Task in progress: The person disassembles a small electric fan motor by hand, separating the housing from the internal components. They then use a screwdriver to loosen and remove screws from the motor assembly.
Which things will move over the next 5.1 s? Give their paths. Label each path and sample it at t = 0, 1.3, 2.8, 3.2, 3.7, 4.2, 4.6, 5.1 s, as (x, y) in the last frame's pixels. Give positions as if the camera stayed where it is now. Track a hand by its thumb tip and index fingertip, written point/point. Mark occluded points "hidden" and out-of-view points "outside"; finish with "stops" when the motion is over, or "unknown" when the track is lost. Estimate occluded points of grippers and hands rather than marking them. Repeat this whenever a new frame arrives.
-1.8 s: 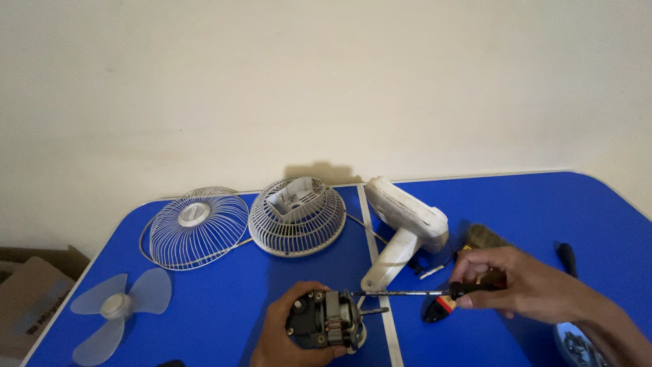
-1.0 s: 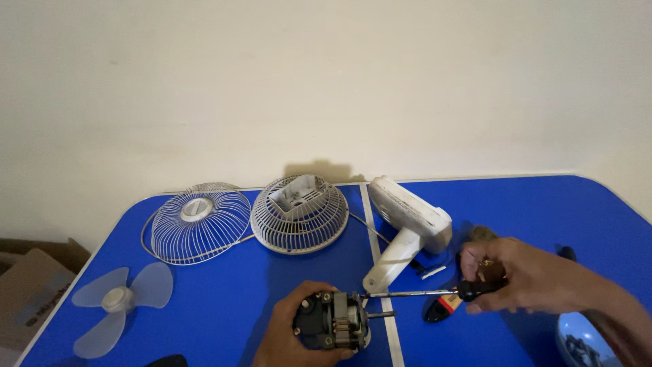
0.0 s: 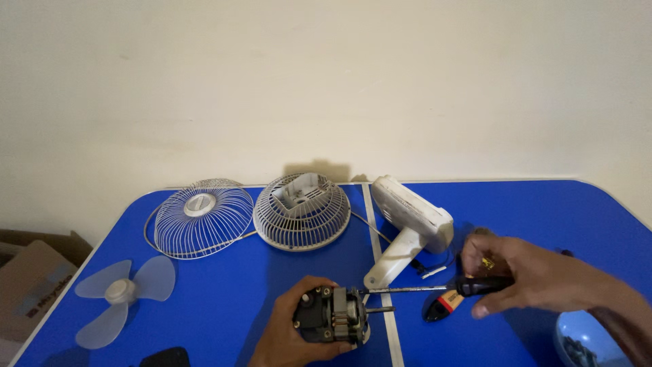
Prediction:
small metal fan motor: (332, 315) (333, 317) (330, 310) (332, 308) (329, 309) (330, 307) (330, 301) (343, 302)
long screwdriver with black and red handle: (444, 287) (445, 289) (454, 314) (451, 313) (450, 310) (449, 303) (447, 302) (459, 311)
left hand: (348, 347)/(338, 290) (346, 348)/(336, 291) (347, 343)/(336, 287) (349, 343)/(337, 286) (350, 341)/(335, 285) (350, 339)/(333, 280) (348, 327)/(323, 273) (358, 330)/(343, 272)
right hand: (466, 302)/(473, 281) (460, 278)/(482, 289) (481, 325)/(489, 304) (475, 323)/(480, 299) (474, 321)/(477, 298) (468, 302)/(472, 302) (469, 316)/(477, 296) (480, 332)/(481, 298)

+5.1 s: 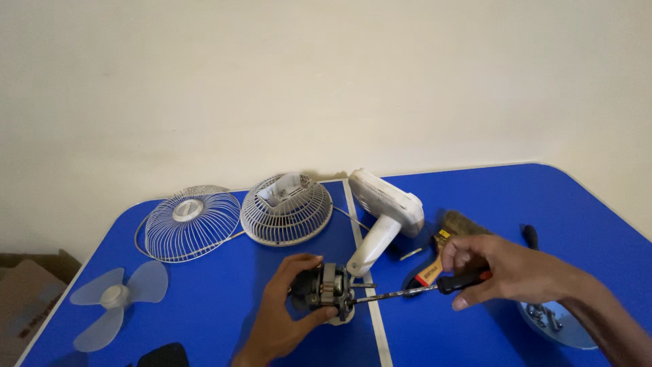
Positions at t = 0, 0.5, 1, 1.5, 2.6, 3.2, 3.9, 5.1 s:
long screwdriver with black and red handle: (428, 287) (432, 290) (435, 292) (440, 294) (434, 291) (436, 293) (433, 301) (432, 298)
left hand: (337, 313)/(320, 261) (346, 309)/(336, 259) (346, 310)/(335, 257) (347, 318)/(338, 262) (341, 325)/(328, 265) (339, 328)/(328, 270) (337, 326)/(322, 266) (336, 325)/(315, 265)
right hand: (446, 303)/(447, 274) (447, 282)/(457, 293) (452, 294)/(458, 295) (454, 291)/(459, 287) (448, 308)/(453, 283) (451, 289)/(455, 282) (445, 297)/(464, 308) (447, 296)/(456, 296)

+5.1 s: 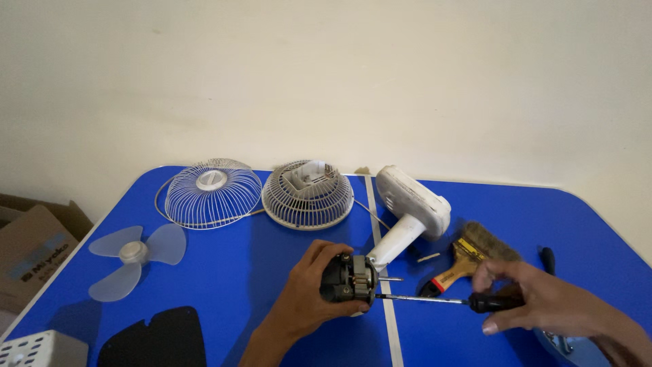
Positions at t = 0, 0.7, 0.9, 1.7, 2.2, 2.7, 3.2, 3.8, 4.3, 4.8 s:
small metal fan motor: (350, 279) (351, 281) (349, 279) (349, 283) (359, 288) (357, 290) (358, 289) (326, 263) (315, 260) (314, 262)
long screwdriver with black and red handle: (457, 302) (458, 299) (457, 299) (459, 308) (455, 284) (451, 287) (450, 286) (439, 297) (416, 284) (415, 281)
left hand: (367, 312)/(350, 251) (366, 312)/(350, 251) (367, 309)/(349, 250) (369, 310)/(348, 254) (376, 316)/(358, 259) (373, 315)/(357, 260) (383, 325)/(357, 263) (351, 286)/(323, 241) (336, 280)/(315, 237) (335, 278)/(315, 240)
right hand: (475, 302)/(482, 303) (478, 304)/(487, 300) (476, 295)/(492, 308) (473, 302)/(488, 314) (466, 287)/(481, 298) (466, 291)/(477, 297) (464, 290)/(475, 298) (453, 314)/(456, 306) (431, 293)/(431, 293) (428, 290)/(429, 293)

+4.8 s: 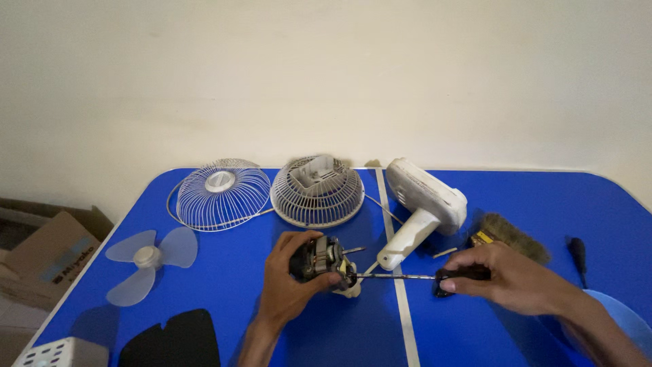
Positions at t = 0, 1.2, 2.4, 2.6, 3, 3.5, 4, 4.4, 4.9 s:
small metal fan motor: (321, 261) (324, 263) (336, 253) (336, 252) (335, 253) (335, 253) (336, 254) (338, 254) (347, 253)
long screwdriver with black and red handle: (427, 277) (431, 272) (439, 262) (439, 266) (437, 262) (435, 262) (437, 266) (438, 267) (445, 275)
left hand: (343, 277)/(321, 238) (326, 276)/(322, 237) (345, 258)/(340, 229) (345, 255)/(340, 226) (344, 254)/(341, 229) (344, 256)/(340, 229) (344, 257)/(340, 230) (346, 257)/(340, 229) (369, 282)/(352, 233)
right hand: (441, 287)/(442, 289) (450, 272)/(456, 277) (458, 264)/(466, 265) (457, 264)/(465, 272) (457, 269)/(468, 259) (456, 269)/(467, 261) (455, 277)/(467, 264) (452, 280)/(459, 267) (460, 281)/(462, 277)

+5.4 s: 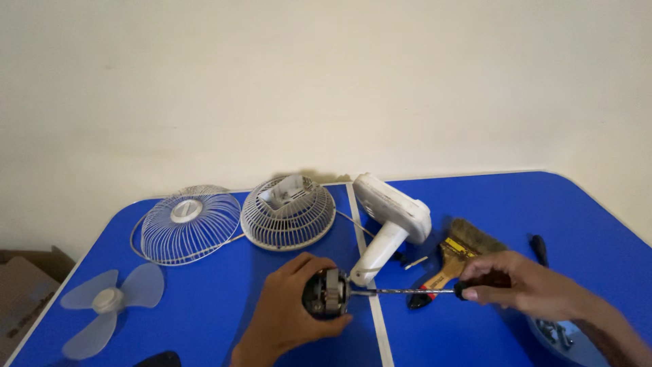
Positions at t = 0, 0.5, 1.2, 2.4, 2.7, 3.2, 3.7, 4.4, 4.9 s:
small metal fan motor: (327, 293) (325, 310) (320, 309) (314, 307) (315, 306) (312, 307) stops
long screwdriver with black and red handle: (445, 291) (421, 285) (412, 286) (405, 282) (402, 279) (399, 274) (398, 274) (398, 274) (413, 271)
left hand: (348, 320)/(332, 268) (345, 336)/(330, 284) (341, 336)/(323, 285) (336, 332)/(317, 281) (335, 330)/(316, 280) (335, 331)/(316, 280) (332, 330)/(313, 279) stops
right hand: (459, 294)/(463, 291) (437, 290)/(437, 288) (428, 291)/(427, 287) (419, 283)/(428, 291) (419, 293)/(421, 276) (420, 283)/(423, 272) (416, 278)/(421, 275) (416, 286)/(420, 270) (424, 273)/(430, 272)

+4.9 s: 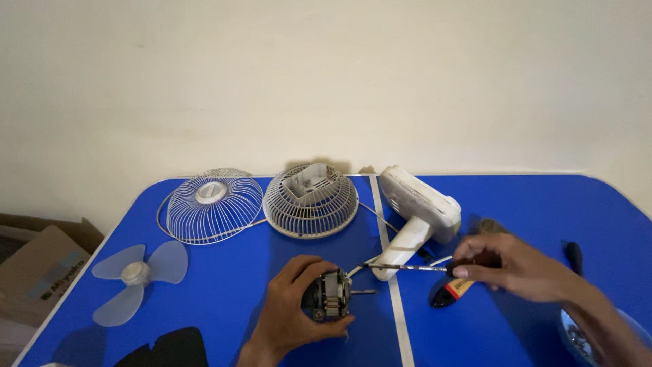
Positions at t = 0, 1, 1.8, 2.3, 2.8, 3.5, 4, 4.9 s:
small metal fan motor: (329, 295) (325, 292) (316, 281) stops
long screwdriver with black and red handle: (437, 269) (423, 274) (403, 279) (388, 277) (396, 291) (397, 300) (395, 298) (385, 279)
left hand: (349, 320)/(334, 269) (346, 317)/(330, 266) (331, 307)/(317, 258) (329, 305)/(313, 259) (327, 306)/(311, 262) (328, 305)/(314, 263) (326, 305)/(314, 262) (325, 299)/(315, 253)
right hand: (449, 272)/(455, 271) (441, 280)/(443, 277) (421, 289)/(420, 286) (405, 293)/(406, 292) (410, 307)/(416, 299) (412, 319)/(420, 314) (409, 315)/(415, 305) (402, 299)/(413, 271)

